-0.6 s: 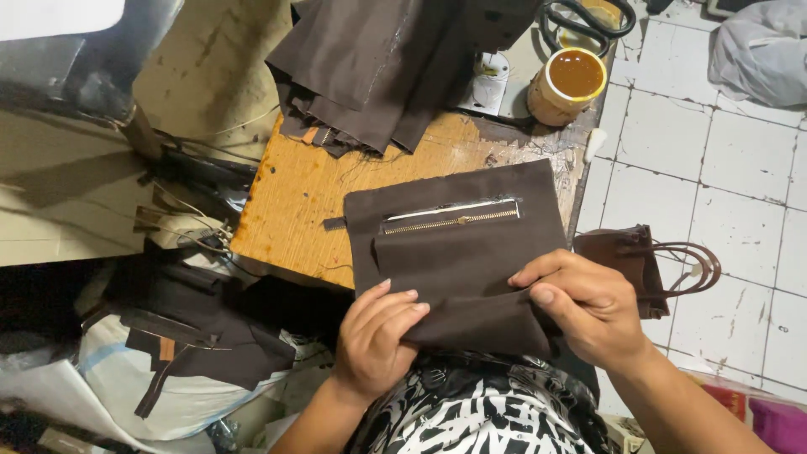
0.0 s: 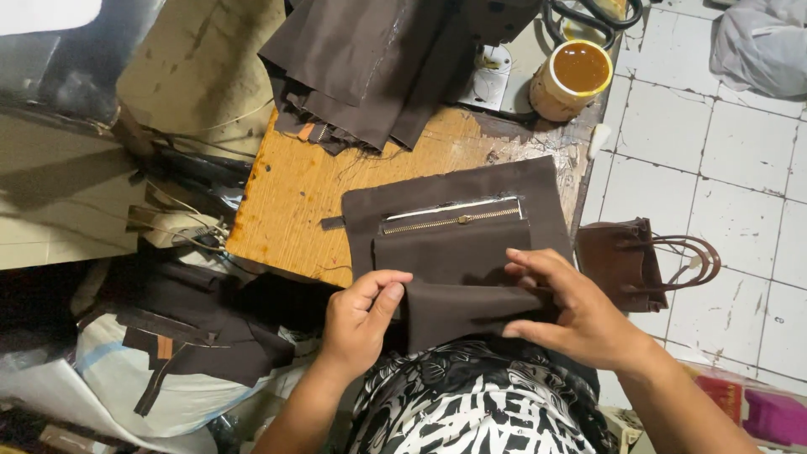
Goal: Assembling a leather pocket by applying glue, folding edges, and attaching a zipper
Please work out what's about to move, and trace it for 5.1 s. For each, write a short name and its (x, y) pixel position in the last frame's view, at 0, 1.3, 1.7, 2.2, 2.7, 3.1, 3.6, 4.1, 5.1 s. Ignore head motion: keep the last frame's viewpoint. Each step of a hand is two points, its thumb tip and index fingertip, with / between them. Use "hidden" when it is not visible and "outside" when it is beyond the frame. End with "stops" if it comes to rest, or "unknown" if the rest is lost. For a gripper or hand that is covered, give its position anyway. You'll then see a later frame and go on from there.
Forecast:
left hand: (396, 287)/(408, 280) (386, 262)/(378, 240) (389, 277)/(372, 243) (390, 276)/(352, 242) (496, 313)/(473, 221) (495, 313)/(472, 223) (474, 307)/(444, 218) (482, 312)/(444, 217) (485, 313)/(448, 211)
right hand: (512, 333)/(507, 253) (526, 237)/(540, 244) (524, 237)/(540, 245) (531, 233)/(550, 234) (489, 269)/(496, 213) (487, 270)/(493, 217) (484, 266)/(493, 216) (460, 274)/(465, 208) (497, 266)/(519, 189)

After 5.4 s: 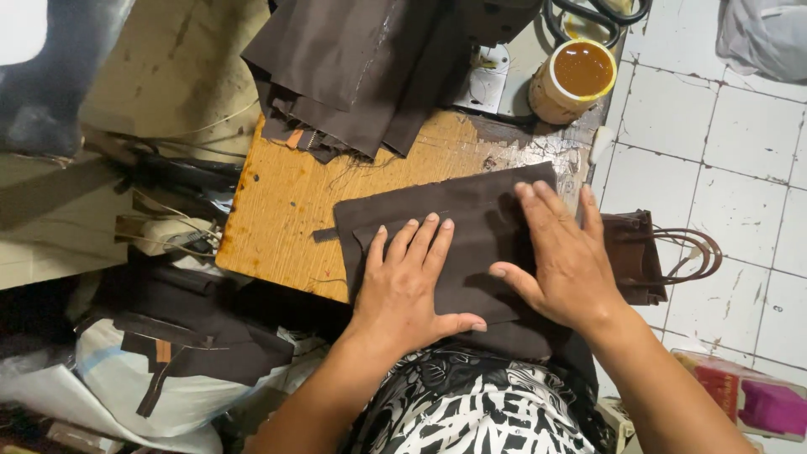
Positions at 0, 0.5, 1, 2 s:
left hand: (486, 328)/(446, 222) (451, 332)/(419, 232) (435, 332)/(395, 232) (430, 329)/(394, 232)
right hand: (493, 267)/(524, 190) (448, 291)/(458, 209) (417, 293)/(418, 212) (492, 277)/(513, 197)

